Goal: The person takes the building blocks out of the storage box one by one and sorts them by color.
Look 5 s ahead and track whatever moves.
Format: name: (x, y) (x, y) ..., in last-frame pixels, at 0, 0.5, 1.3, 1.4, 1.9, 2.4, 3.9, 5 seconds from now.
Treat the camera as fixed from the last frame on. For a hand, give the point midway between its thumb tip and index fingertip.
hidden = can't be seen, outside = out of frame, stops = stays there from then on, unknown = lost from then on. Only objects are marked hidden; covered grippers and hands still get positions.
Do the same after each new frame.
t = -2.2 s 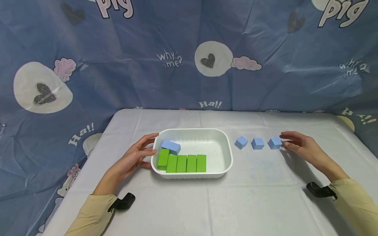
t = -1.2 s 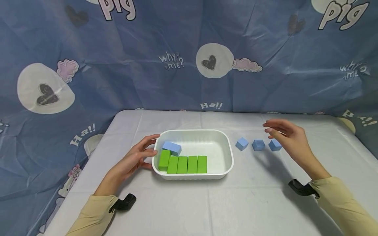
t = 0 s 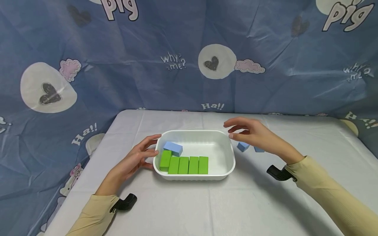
light blue cube: (178, 151) (178, 151) (178, 151) (178, 151) (178, 151) (178, 152) (178, 144) (194, 136)
right hand: (223, 131) (205, 133) (181, 140) (179, 141) (172, 147) (173, 151) (174, 145) (190, 137)

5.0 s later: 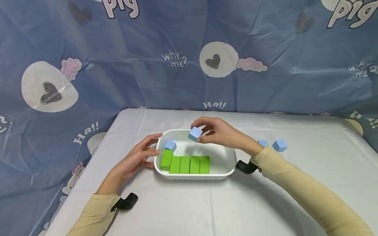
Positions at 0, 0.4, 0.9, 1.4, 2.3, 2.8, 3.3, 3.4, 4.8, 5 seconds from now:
light blue cube: (195, 134) (204, 133) (219, 132) (232, 132) (258, 130) (274, 130) (287, 132) (292, 133) (298, 147) (297, 147)
right hand: (191, 134) (200, 133) (214, 132) (228, 131) (253, 129) (268, 129) (282, 130) (286, 131) (295, 143) (297, 141)

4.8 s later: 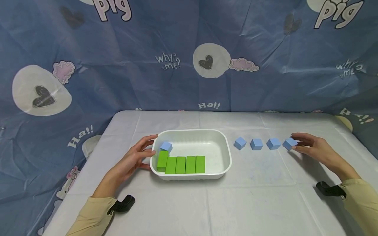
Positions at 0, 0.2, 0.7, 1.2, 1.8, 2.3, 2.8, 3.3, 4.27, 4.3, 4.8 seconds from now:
right hand: (288, 141) (290, 139) (287, 133) (275, 129) (256, 127) (233, 129) (211, 132) (191, 136) (167, 142) (167, 143) (165, 148)

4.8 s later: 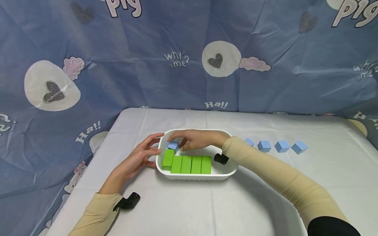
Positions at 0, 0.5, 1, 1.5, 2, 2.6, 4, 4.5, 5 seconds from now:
light blue cube: (173, 146) (178, 149) (180, 149) (181, 145) (182, 141) (191, 139) (227, 135) (248, 132) (268, 133)
right hand: (171, 147) (175, 151) (177, 149) (178, 144) (180, 140) (190, 139) (226, 135) (246, 132) (267, 133)

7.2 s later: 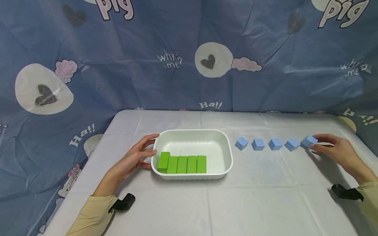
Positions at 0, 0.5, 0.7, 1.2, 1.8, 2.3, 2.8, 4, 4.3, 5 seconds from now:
right hand: (305, 141) (304, 142) (304, 143) (308, 142) (308, 134) (295, 132) (283, 131) (246, 133) (236, 135) (209, 144)

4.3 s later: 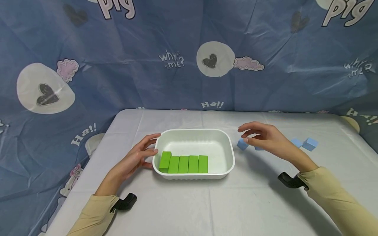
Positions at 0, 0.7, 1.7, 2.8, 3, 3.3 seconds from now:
green rectangular block: (203, 165) (203, 165) (203, 165) (203, 164) (204, 162) (204, 157)
right hand: (238, 135) (211, 144) (199, 160) (198, 159) (199, 155) (200, 148)

